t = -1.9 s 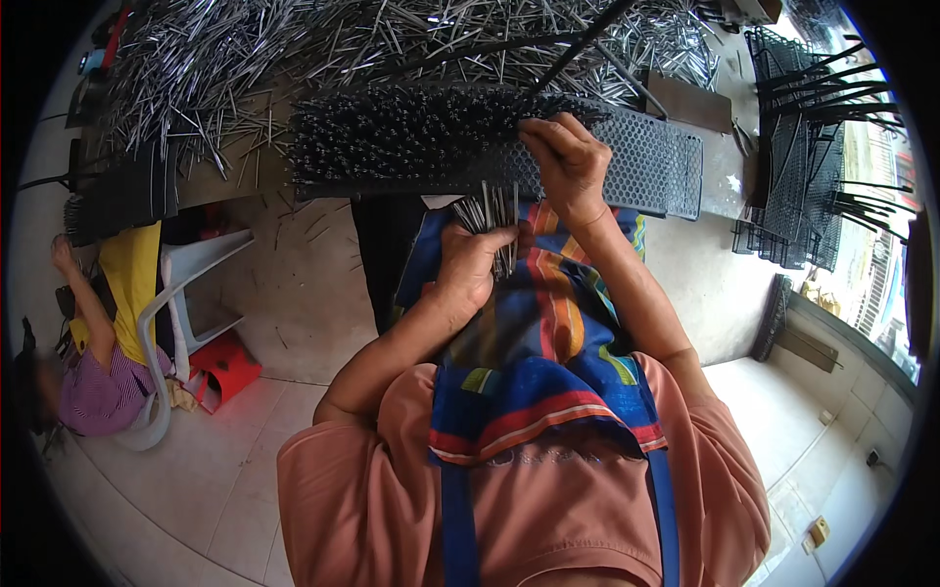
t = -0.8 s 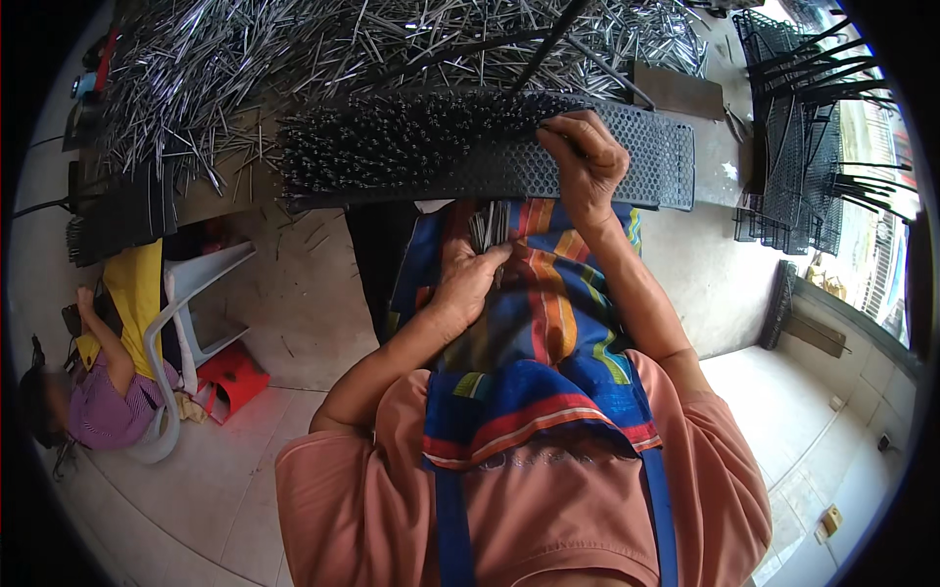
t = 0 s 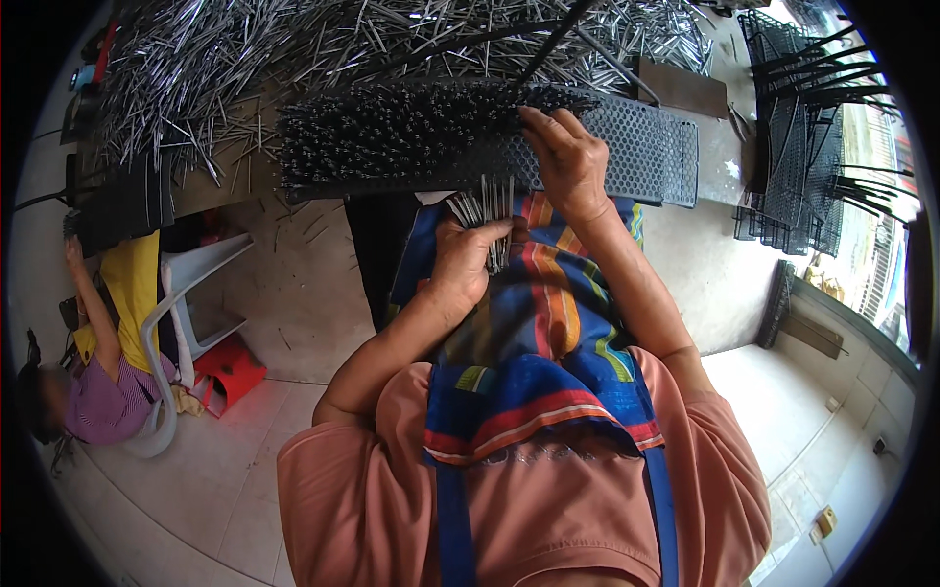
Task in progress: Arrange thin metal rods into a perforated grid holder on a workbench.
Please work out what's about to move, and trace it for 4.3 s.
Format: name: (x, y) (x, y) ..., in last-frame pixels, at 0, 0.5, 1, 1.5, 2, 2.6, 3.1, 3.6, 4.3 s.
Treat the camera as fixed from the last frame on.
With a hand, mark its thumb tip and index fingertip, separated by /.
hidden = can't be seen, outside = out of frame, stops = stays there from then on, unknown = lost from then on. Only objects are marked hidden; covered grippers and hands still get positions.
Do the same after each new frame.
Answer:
thin metal rod: hidden hidden (539, 198) (550, 135) hidden hidden hidden hidden hidden
thin metal rod: hidden hidden hidden hidden hidden (538, 205) (578, 118) hidden hidden
right hand: (534, 133)/(528, 114) (543, 155)/(519, 109) (546, 174)/(547, 177) (563, 134)/(567, 128) (547, 125)/(543, 109) (552, 175)/(553, 176) (590, 131)/(597, 127) (575, 141)/(581, 133) (581, 151)/(584, 135)

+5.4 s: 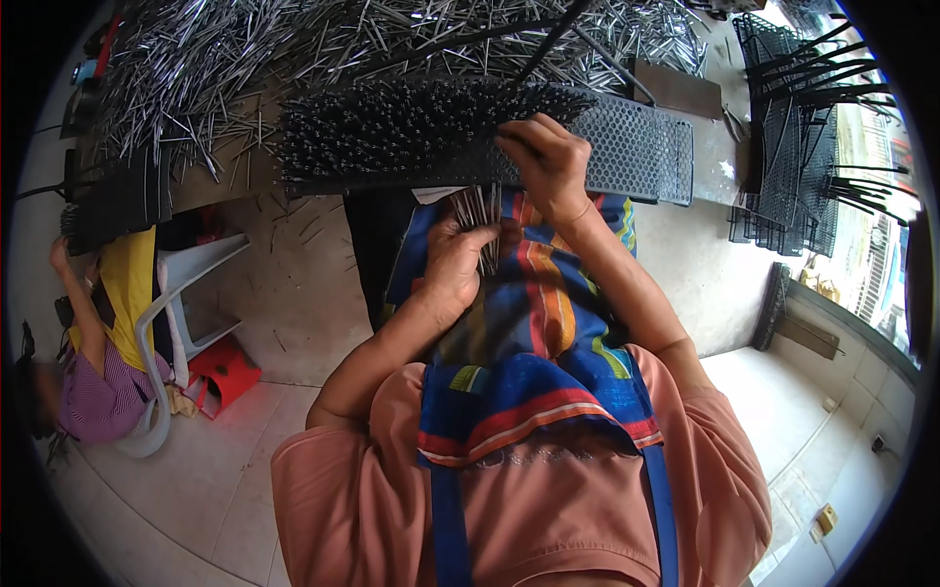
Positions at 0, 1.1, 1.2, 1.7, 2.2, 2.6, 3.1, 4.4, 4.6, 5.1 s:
bundle of thin metal rods: (479, 217) (479, 213) (480, 213) (480, 209) (491, 215) (490, 212) (500, 214) (497, 219) (500, 216) (503, 206)
left hand: (497, 227)/(495, 204) (496, 218)/(494, 201) (496, 218)/(495, 201) (504, 210)/(503, 193) (503, 221)/(505, 199) (504, 215)/(505, 200) (513, 207)/(520, 193) (515, 220)/(515, 206) (515, 218)/(515, 204) (526, 211)/(523, 186)
right hand: (505, 141)/(507, 128) (508, 130)/(494, 98) (507, 132)/(492, 100) (521, 174)/(522, 173) (542, 132)/(544, 123) (534, 139)/(534, 129) (528, 178)/(529, 180) (567, 145)/(569, 138) (544, 147)/(545, 139) (547, 151)/(551, 139)

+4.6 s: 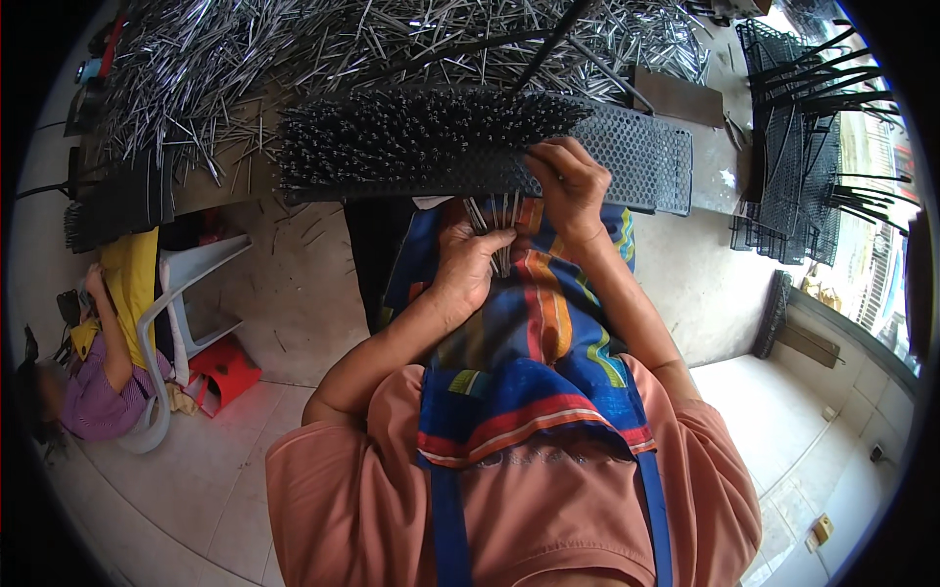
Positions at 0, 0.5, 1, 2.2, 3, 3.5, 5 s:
left hand: (510, 228)/(511, 214) (521, 221)/(519, 196) (511, 239)/(523, 228) (514, 234)/(521, 212) (507, 226)/(514, 210) (509, 231)/(517, 214) (486, 231)/(493, 220)
right hand: (539, 157)/(541, 149) (543, 162)/(547, 149) (583, 147)/(586, 145) (569, 153)/(573, 148) (558, 153)/(552, 125) (564, 148)/(557, 121) (511, 152)/(510, 143)

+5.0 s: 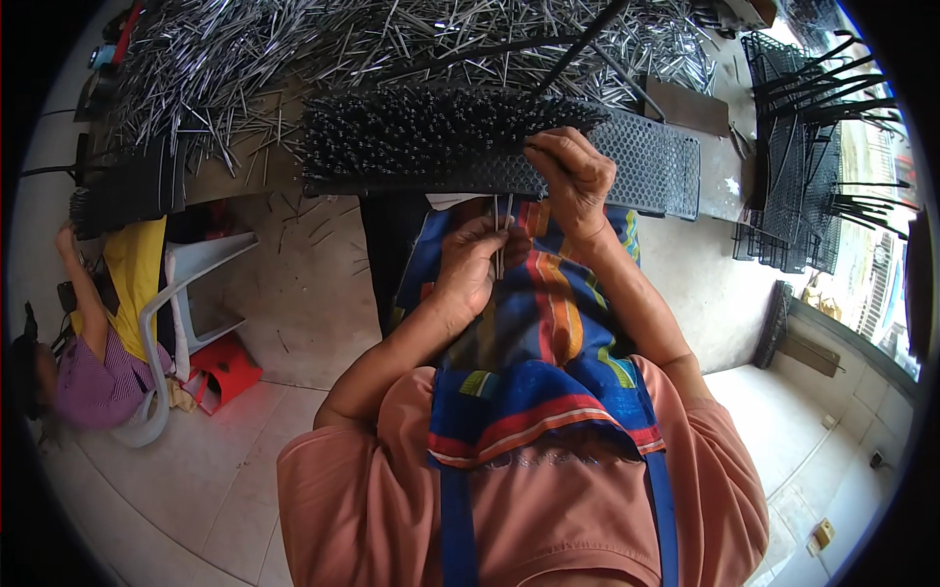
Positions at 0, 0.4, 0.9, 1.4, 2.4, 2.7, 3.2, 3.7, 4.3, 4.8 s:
bundle of thin metal rods: (501, 227) (501, 224) (496, 212) (499, 207) hidden hidden hidden hidden hidden hidden
left hand: (504, 229)/(510, 219) (505, 229)/(512, 214) (497, 218)/(505, 207) (500, 217)/(508, 205) (509, 222)/(518, 216) (465, 190)/(484, 172) (334, 42)/outside (340, 44)/(339, 8) (338, 44)/(333, 15) (330, 42)/(329, 31)
right hand: (533, 152)/(532, 143) (520, 175)/(522, 165) (515, 151)/(512, 140) (525, 173)/(522, 158) (535, 155)/(535, 144) (541, 199)/(540, 191) (537, 222)/(536, 214) stops

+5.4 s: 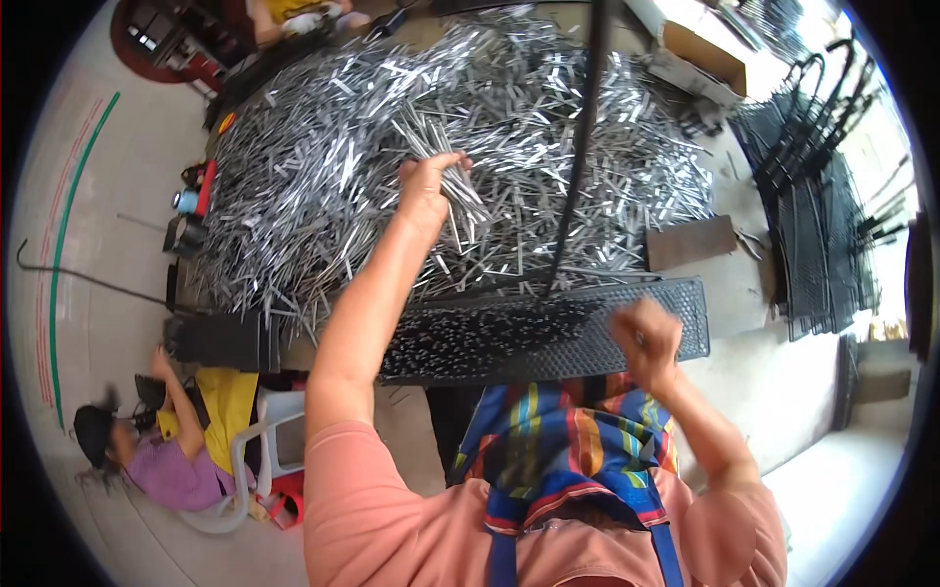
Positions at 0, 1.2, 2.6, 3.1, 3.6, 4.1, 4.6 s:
bundle of thin metal rods: (439, 172) (559, 165) (587, 347) (449, 379) (359, 274) (445, 346) (545, 406)
left hand: (458, 155)/(456, 152) (581, 174)/(580, 170) (598, 400)/(603, 340) (472, 391)/(471, 357) (361, 256)/(356, 248) (466, 358)/(467, 340) (559, 424)/(563, 406)
right hand: (610, 324)/(615, 314) (583, 198)/(583, 194) (574, 395)/(579, 382) (461, 422)/(465, 419) (420, 233)/(403, 264) (422, 296)/(409, 304) (568, 403)/(566, 405)

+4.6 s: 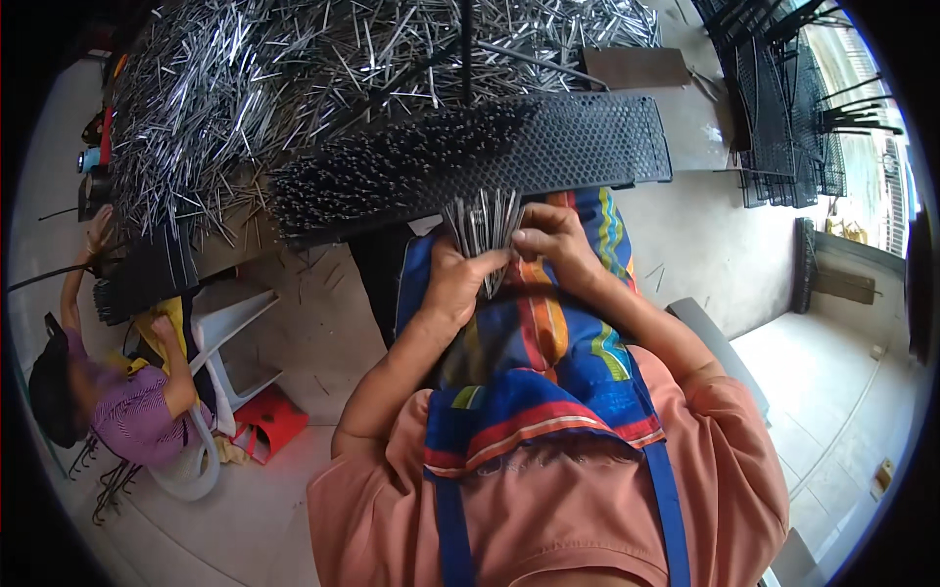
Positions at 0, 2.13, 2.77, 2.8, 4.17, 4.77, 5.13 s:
bundle of thin metal rods: (485, 235) (472, 235) (468, 242) stops
thin metal rod: hidden hidden hidden hidden (510, 207) (496, 162) hidden
left hand: (507, 255)/(508, 233) (499, 248)/(484, 216) (492, 258)/(481, 226) (492, 259)/(481, 226) (493, 245)/(482, 221) (495, 253)/(486, 230) (491, 253)/(479, 223)
right hand: (513, 227)/(511, 232) (491, 165)/(501, 158) (467, 163)/(465, 151) (471, 159)/(471, 149) (516, 186)/(519, 191) (516, 163)/(516, 153) (512, 157)/(512, 149)

